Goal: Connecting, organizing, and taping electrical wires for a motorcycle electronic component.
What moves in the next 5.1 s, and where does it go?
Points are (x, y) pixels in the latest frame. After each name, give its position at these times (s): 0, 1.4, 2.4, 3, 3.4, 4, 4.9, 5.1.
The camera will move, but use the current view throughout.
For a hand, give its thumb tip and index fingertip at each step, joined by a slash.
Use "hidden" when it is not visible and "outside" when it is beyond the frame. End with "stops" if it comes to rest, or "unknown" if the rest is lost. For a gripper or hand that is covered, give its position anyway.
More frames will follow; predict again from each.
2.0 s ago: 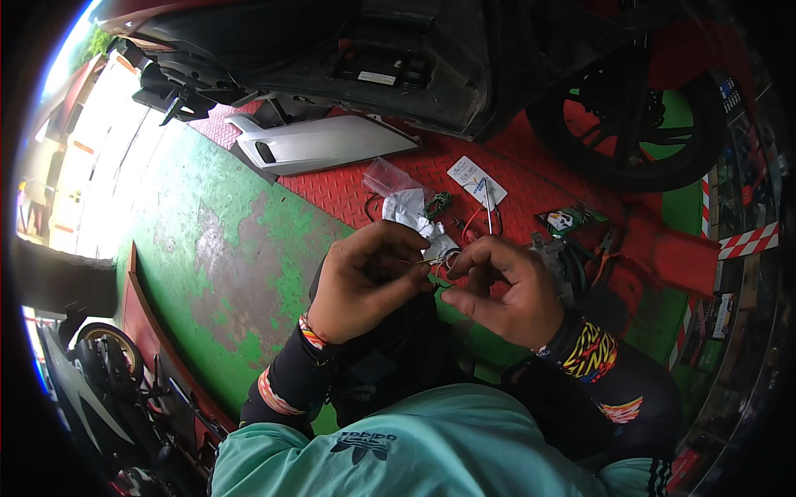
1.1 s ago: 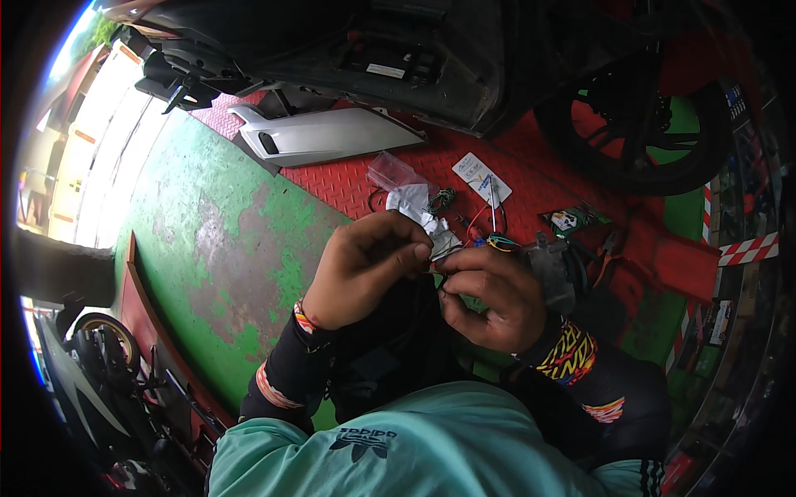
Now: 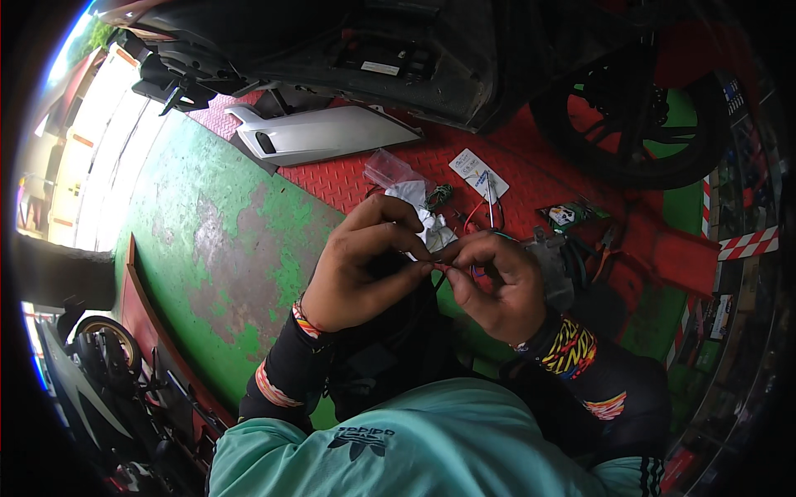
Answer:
left hand: (423, 267)/(422, 252) (425, 264)/(431, 255) (441, 270)/(445, 260) (446, 278)/(443, 266) (439, 274)/(438, 264) (441, 281)/(439, 274) (439, 283)/(434, 279) (440, 282)/(432, 277)
right hand: (448, 282)/(453, 268) (445, 267)/(449, 254) (473, 265)/(457, 255) (474, 268)/(463, 261) (465, 272)/(466, 263) (491, 265)/(467, 258) stops

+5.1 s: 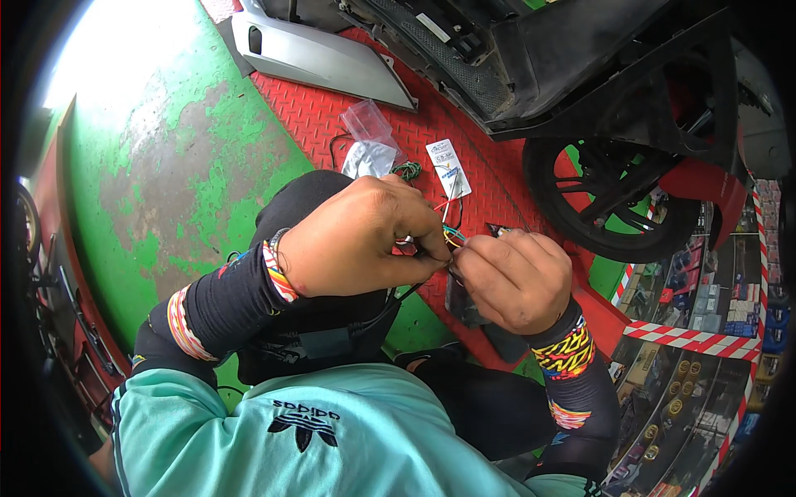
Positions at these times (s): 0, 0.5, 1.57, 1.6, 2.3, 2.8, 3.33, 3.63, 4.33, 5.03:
black cables with colored wire ends: (444, 263) (443, 264) (443, 266) (443, 266) (445, 266) (445, 265) (440, 271) (426, 284) (437, 269) (433, 262)
left hand: (428, 266)/(427, 260) (427, 268)/(427, 260) (432, 271)/(432, 262) (433, 271)/(432, 262) (432, 269)/(435, 263) (431, 268)/(436, 261) (416, 280)/(424, 275) (409, 292)/(424, 283) (417, 277)/(438, 261) (399, 269)/(411, 254)
right hand: (472, 267)/(464, 254) (476, 262)/(476, 242) (471, 263)/(463, 257) (469, 263)/(463, 257) (474, 270)/(470, 259) (475, 251)/(466, 248) (449, 278)/(448, 291) (439, 286)/(427, 306) (437, 297)/(445, 287) (458, 277)/(447, 273)

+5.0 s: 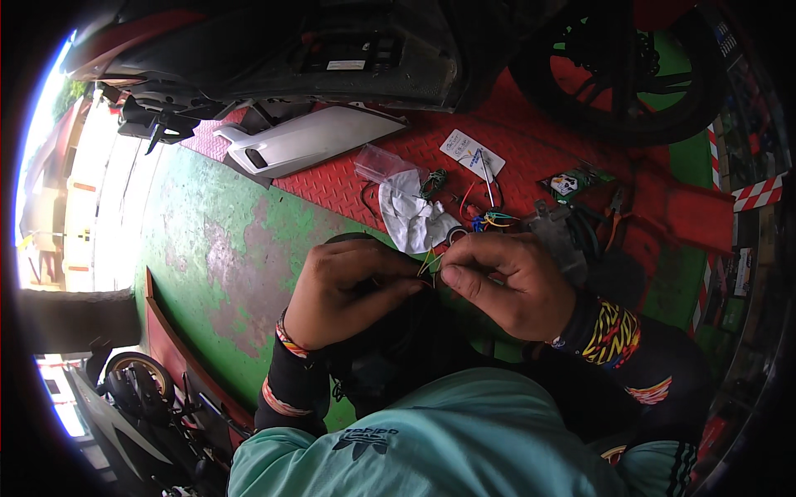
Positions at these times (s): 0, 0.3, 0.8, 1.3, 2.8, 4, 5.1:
black cables with colored wire ends: (430, 272) (428, 269) (428, 270) (430, 270) (435, 247) (403, 220) (418, 223)
left hand: (409, 291)/(411, 274) (413, 278)/(409, 272) (416, 283)/(419, 273) (424, 287)/(424, 277) (422, 269)/(433, 258) (408, 252)/(391, 255) (406, 238)/(418, 247)
right hand: (448, 278)/(447, 276) (451, 263)/(439, 275) (450, 272)/(441, 283) (451, 278)/(445, 277) (445, 271)/(438, 255) (404, 229)/(393, 222) (417, 222)/(407, 218)

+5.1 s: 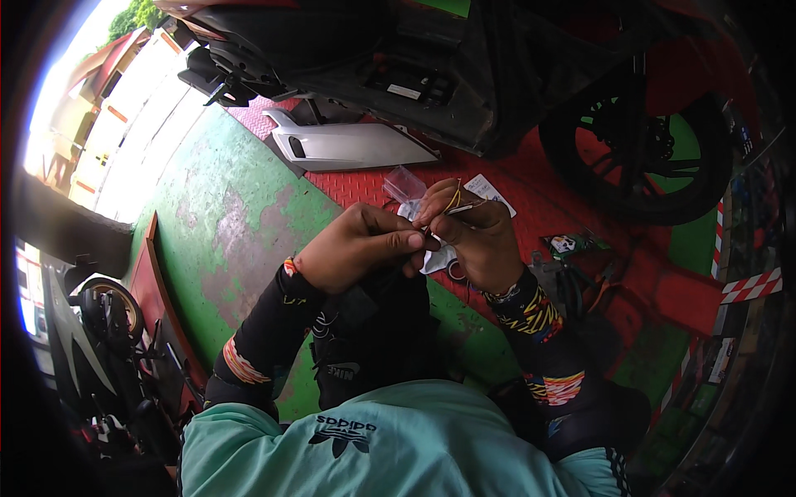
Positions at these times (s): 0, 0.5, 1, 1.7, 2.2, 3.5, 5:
black cables with colored wire ends: (430, 226) (423, 219) (375, 191) (373, 212) (362, 218) (372, 217) (386, 219)
roll of black electrical tape: (456, 270) (456, 270) (445, 266) (427, 260) (367, 275) (379, 273) (350, 242)
left hand: (418, 235)/(424, 249) (412, 234)/(414, 244) (364, 207)/(364, 216) (358, 253)/(334, 194) (351, 296)/(339, 256) (346, 268)/(339, 265) (359, 270)/(322, 227)
right hand: (430, 224)/(424, 219) (424, 218)/(417, 211) (443, 271)/(451, 273) (433, 273)/(442, 264) (376, 293)/(380, 263) (369, 283)/(372, 258) (374, 270)/(377, 251)

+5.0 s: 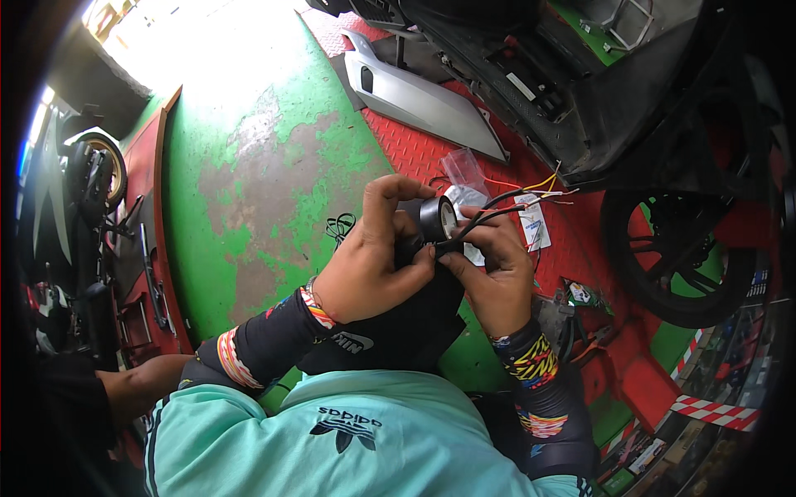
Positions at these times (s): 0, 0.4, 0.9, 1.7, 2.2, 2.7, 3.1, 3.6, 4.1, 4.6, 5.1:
black cables with colored wire ends: (483, 214) (479, 209) (524, 237) (497, 225) (491, 239) (487, 229) (501, 239) (495, 282) (461, 272) (479, 264) (496, 255)
roll of black electrical tape: (437, 219) (434, 217) (454, 224) (453, 240) (477, 293) (469, 280) (471, 249) (460, 254) (450, 234) (448, 240) (467, 307)
left hand: (430, 252)/(412, 189) (429, 264)/(415, 237) (443, 272)/(436, 259) (451, 270)/(435, 199) (436, 279)/(458, 222) (439, 282)/(449, 239) (440, 264)/(444, 249) (443, 286)/(454, 273) (441, 281)/(429, 256) (442, 273)/(433, 229) (434, 270)/(456, 252)
right hand: (443, 257)/(454, 240) (454, 254)/(465, 249) (460, 244)/(464, 246) (473, 268)/(449, 258) (503, 312)/(473, 304) (449, 313)/(470, 280) (461, 282)/(476, 247) (513, 193)/(505, 199) (442, 235)/(456, 204) (462, 274)/(462, 232) (487, 353)/(486, 344)

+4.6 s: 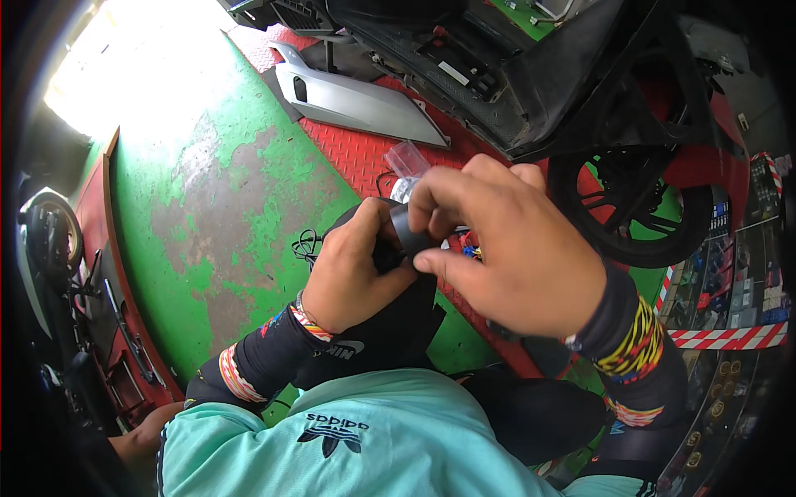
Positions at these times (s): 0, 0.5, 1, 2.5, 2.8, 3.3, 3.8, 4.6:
black cables with colored wire ends: (443, 249) (458, 238) (460, 232) (473, 249) (482, 240) (481, 247) (462, 218) (435, 198)
roll of black electrical tape: (413, 232) (442, 292) (443, 263) (442, 211) (447, 224) (470, 286) (458, 262) (440, 225)
left hand: (410, 265)/(394, 224) (401, 263)/(418, 242) (414, 262)/(422, 245) (427, 262)/(420, 255) (425, 258)/(422, 238) (429, 267)/(455, 248) (431, 254)/(426, 238) (407, 240)/(410, 218)
right hand: (432, 261)/(425, 223) (471, 331)/(468, 322) (467, 288)/(452, 269) (441, 220)/(455, 186) (460, 258)/(477, 223) (488, 314)/(485, 303) (468, 276)/(462, 264) (434, 255)/(445, 232)

